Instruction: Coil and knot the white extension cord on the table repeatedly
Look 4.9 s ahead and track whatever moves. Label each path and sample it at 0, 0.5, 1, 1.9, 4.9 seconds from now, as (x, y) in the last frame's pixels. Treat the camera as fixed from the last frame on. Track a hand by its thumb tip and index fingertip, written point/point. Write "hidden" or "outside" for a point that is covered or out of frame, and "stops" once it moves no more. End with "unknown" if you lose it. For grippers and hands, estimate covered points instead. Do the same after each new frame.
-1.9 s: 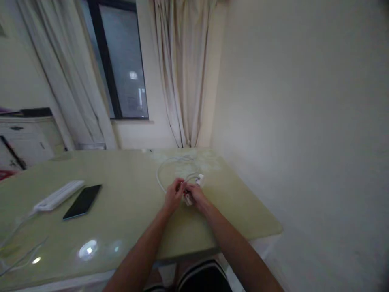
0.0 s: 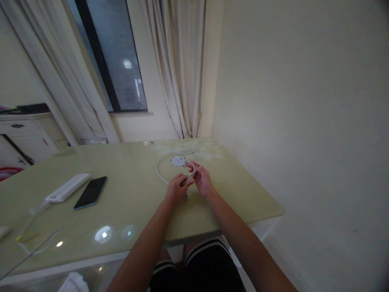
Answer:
white extension cord: (180, 165) (186, 167) (189, 170) (188, 174) (187, 170)
left hand: (193, 180)/(192, 178) (189, 180)/(192, 176) (189, 185)/(199, 177) (188, 183)/(192, 180) (145, 139)/(150, 139)
right hand: (195, 168)/(192, 162) (199, 161)/(195, 163) (200, 162)/(199, 170) (193, 166)/(194, 166) (206, 117)/(207, 120)

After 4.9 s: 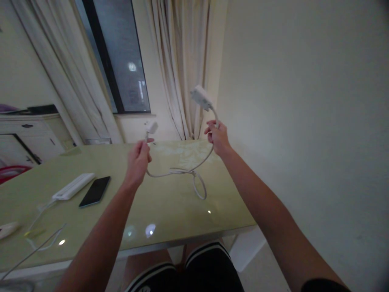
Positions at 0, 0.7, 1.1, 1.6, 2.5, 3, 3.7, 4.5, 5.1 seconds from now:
white extension cord: (188, 171) (182, 179) (183, 181) (178, 176) (177, 172) (182, 174) (179, 172) (180, 177) (176, 173)
left hand: (148, 141)/(152, 141) (180, 168)/(183, 171) (187, 170)/(186, 175) (183, 164)/(180, 171) (184, 174)/(181, 182) (190, 181)/(184, 190) (181, 175)/(177, 175) (177, 172)/(176, 176) (169, 170)/(172, 175)
right hand: (208, 120)/(208, 123) (190, 164)/(186, 168) (188, 169)/(188, 176) (184, 172)/(181, 177) (183, 180)/(181, 170) (193, 172)/(190, 162) (181, 179)/(181, 167) (181, 179)/(187, 175) (183, 176)/(182, 173)

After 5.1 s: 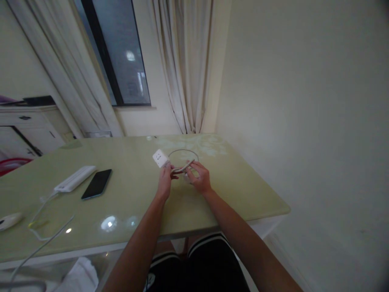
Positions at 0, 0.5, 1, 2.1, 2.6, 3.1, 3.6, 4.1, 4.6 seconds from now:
white extension cord: (179, 167) (181, 166) (178, 192) (186, 161) (184, 159) (181, 159) (182, 160) (159, 163) (139, 155)
left hand: (172, 163)/(175, 169) (171, 163)/(174, 170) (132, 161)/(131, 163) (175, 173)/(174, 173) (174, 165)/(177, 169) (157, 164)/(160, 166) (158, 171)/(158, 169) (148, 159)/(147, 154) (146, 163)/(151, 157)
right hand: (186, 169)/(185, 167) (182, 172)/(178, 172) (213, 220)/(215, 227) (199, 165)/(197, 166) (197, 172)/(195, 171) (200, 169)/(199, 166) (203, 168)/(202, 165) (178, 176)/(177, 177) (150, 181)/(152, 175)

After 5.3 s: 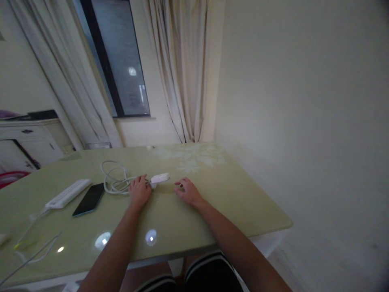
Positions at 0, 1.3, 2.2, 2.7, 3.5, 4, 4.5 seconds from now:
white extension cord: (125, 181) (172, 184) (175, 179) (169, 182) (165, 181) stops
left hand: (147, 184)/(146, 175) (168, 191)/(170, 188) (167, 180)/(171, 176) (157, 177)/(160, 175) (180, 188)/(181, 178) (180, 188)/(182, 184) (184, 193)/(186, 181)
right hand: (175, 190)/(175, 185) (190, 175)/(190, 177) (180, 184)/(176, 182) (177, 192)/(172, 185) (182, 178)/(184, 173) (180, 178)/(179, 175) (181, 177)/(181, 182)

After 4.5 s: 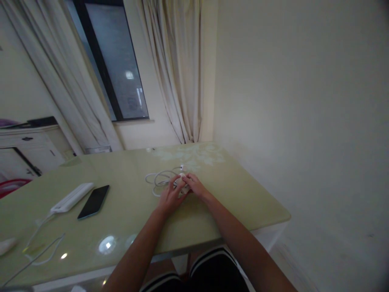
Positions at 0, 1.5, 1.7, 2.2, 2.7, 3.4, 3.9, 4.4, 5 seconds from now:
white extension cord: (167, 179) (190, 176) (188, 177) (185, 181) (187, 182) (184, 185) (187, 186) (185, 185) (176, 178)
left hand: (185, 192)/(186, 181) (182, 187)/(180, 176) (180, 184)/(179, 182) (178, 185)/(181, 186) (174, 182)/(172, 177) (151, 176)/(151, 180) (141, 182)/(145, 179) (170, 184)/(172, 185) (169, 180)/(171, 182)
right hand: (181, 176)/(182, 181) (207, 163)/(206, 168) (201, 164)/(201, 168) (185, 177)/(187, 173) (191, 171)/(195, 166) (196, 167)/(195, 168) (206, 164)/(200, 169) (201, 168)/(201, 168) (175, 192)/(173, 187)

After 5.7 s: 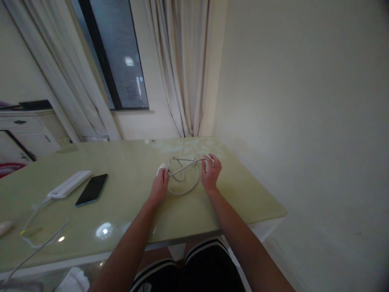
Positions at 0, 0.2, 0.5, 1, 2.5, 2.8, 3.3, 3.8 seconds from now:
white extension cord: (181, 170) (180, 167) (177, 171) (181, 167) (185, 170) (188, 173) (188, 174) (180, 173)
left hand: (168, 172)/(170, 173) (168, 172)/(170, 171) (160, 169)/(164, 167) (155, 175)/(151, 167) (165, 171)/(168, 177) (171, 180)/(170, 190) (165, 171)/(165, 166) (151, 168)/(151, 164)
right hand: (201, 162)/(200, 157) (173, 184)/(171, 177) (187, 170)/(187, 172) (223, 158)/(217, 165) (193, 168)/(195, 158) (194, 167)/(194, 161) (192, 168)/(191, 169) (197, 166)/(194, 166)

